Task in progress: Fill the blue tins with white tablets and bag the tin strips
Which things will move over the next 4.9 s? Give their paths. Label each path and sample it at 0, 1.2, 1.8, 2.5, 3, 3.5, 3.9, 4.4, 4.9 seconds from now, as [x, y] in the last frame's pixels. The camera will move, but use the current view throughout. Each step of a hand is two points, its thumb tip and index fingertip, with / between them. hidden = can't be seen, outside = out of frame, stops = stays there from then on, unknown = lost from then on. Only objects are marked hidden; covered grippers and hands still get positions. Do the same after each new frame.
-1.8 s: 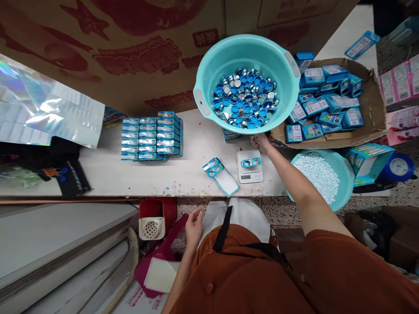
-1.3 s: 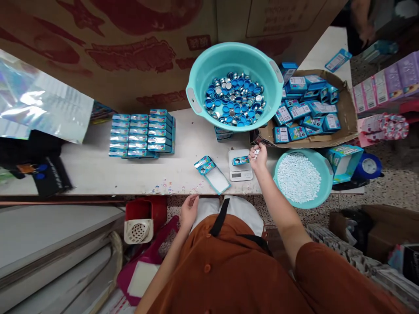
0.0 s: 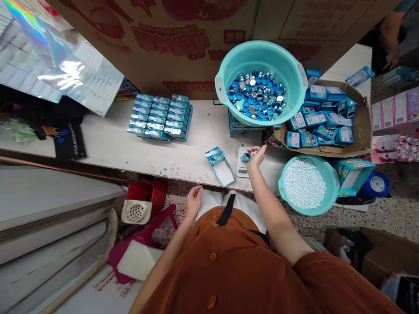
blue tin: [245, 158] [245, 158] [245, 158] [251, 157] [314, 177] [326, 194] [283, 177] [255, 157] [253, 157]
left hand: [203, 189]/[202, 187] [203, 188]/[202, 187] [205, 186]/[203, 184] [206, 185]/[204, 184] [210, 183]/[208, 181] [216, 182]/[214, 180] [213, 184]/[211, 182] [205, 190]/[203, 189] [206, 189]/[204, 188]
right hand: [267, 146]/[256, 150] [271, 147]/[259, 151] [271, 159]/[269, 159] [251, 161]/[254, 153] [310, 183]/[319, 178] [322, 196]/[332, 195] [283, 180]/[290, 176] [253, 161]/[258, 155] [256, 169]/[267, 157]

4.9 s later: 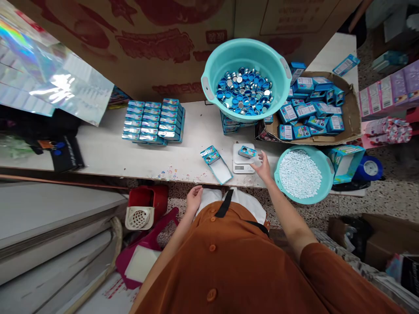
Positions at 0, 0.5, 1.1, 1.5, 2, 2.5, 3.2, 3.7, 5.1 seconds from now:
blue tin: [247, 153] [247, 153] [247, 153] [247, 152] [311, 169] [307, 176] [247, 157] [247, 153] [237, 159]
left hand: [204, 188]/[202, 187] [205, 188]/[204, 187] [205, 189]/[203, 189] [205, 190]/[203, 189] [208, 186]/[206, 185] [211, 187]/[209, 186] [206, 191]/[204, 192] [202, 195]/[200, 195] [202, 190]/[201, 190]
right hand: [251, 164]/[261, 151] [253, 165]/[263, 154] [252, 163]/[261, 152] [246, 155]/[250, 150] [308, 172]/[319, 166] [305, 178]/[315, 174] [246, 160]/[249, 154] [249, 160]/[259, 146] [242, 162]/[236, 155]

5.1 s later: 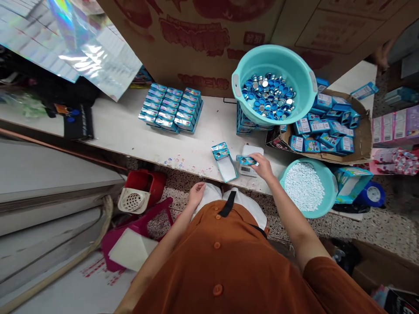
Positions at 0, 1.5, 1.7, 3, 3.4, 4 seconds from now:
blue tin: [247, 160] [228, 158] stops
blue tin: [297, 144] [297, 144] [297, 144] [303, 144] [337, 141] [327, 172]
left hand: [206, 185]/[205, 184] [231, 162]/[229, 146] [233, 161]/[229, 147] [310, 149]/[299, 141] [336, 146]/[329, 136] [328, 174]/[313, 164]
right hand: [252, 164]/[247, 156] [233, 167]/[236, 155] [250, 176]/[254, 167] [302, 171]/[295, 171] [297, 183]/[297, 173] [317, 174]/[312, 179]

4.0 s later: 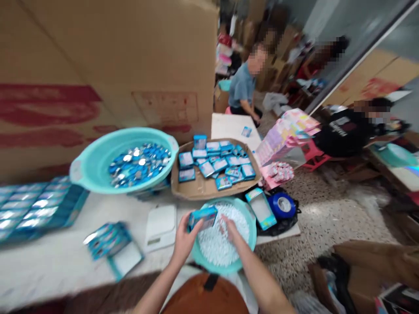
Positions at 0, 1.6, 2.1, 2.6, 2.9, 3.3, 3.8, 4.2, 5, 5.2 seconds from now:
blue tin: [204, 218] [236, 270] [230, 270] [221, 254] [223, 246] [225, 246] stops
handful of white tablets: [223, 227] hidden hidden hidden [243, 231] [240, 233] stops
left hand: [201, 221]/[194, 213] [239, 296]/[247, 249] [230, 309]/[242, 257] [227, 264]/[221, 244] [225, 253]/[222, 240] [229, 252]/[225, 237] [229, 249]/[226, 236] [230, 250]/[227, 235] [232, 249]/[229, 235] [233, 249]/[229, 235]

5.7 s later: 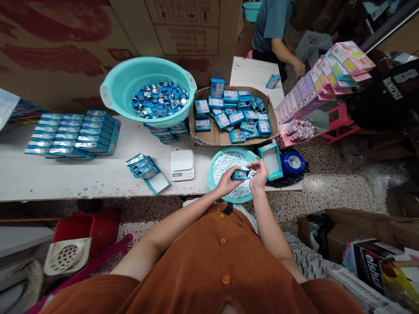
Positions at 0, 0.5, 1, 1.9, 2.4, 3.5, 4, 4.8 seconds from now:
blue tin: [240, 175] [241, 174] [234, 172] [220, 177] [231, 179] [237, 179] stops
handful of white tablets: hidden hidden hidden [242, 173] [246, 173] [250, 173] [252, 171] [252, 169]
left hand: [246, 181]/[243, 171] [245, 180]/[243, 170] [236, 176]/[233, 167] [222, 182]/[219, 173] [233, 184]/[232, 174] [239, 184]/[237, 174] [240, 184]/[238, 174] [236, 183]/[234, 173]
right hand: [262, 160]/[253, 165] [262, 160]/[253, 163] [260, 163]/[253, 164] [244, 163]/[241, 166] [255, 161]/[248, 166] [260, 160]/[254, 169] [263, 160]/[256, 168] [260, 160]/[254, 162]

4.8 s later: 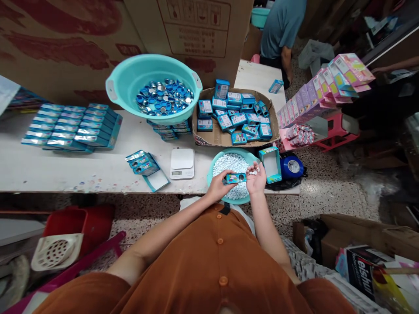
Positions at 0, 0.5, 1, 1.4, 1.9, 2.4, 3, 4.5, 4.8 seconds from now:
blue tin: [236, 178] [240, 183] [235, 185] [230, 179] [199, 174] [171, 157] stops
left hand: [237, 184]/[235, 174] [238, 186]/[241, 176] [236, 188]/[239, 178] [231, 189]/[232, 178] [200, 179]/[198, 169] [173, 161]/[171, 155] [171, 165]/[166, 153] [158, 186]/[154, 177] [158, 185]/[156, 178]
right hand: [261, 163]/[255, 164] [260, 165]/[250, 171] [247, 170]/[238, 172] [254, 174]/[241, 169] [247, 175]/[234, 171] [233, 189]/[227, 190] [225, 190]/[222, 192] [227, 173]/[227, 179] [229, 168]/[229, 172]

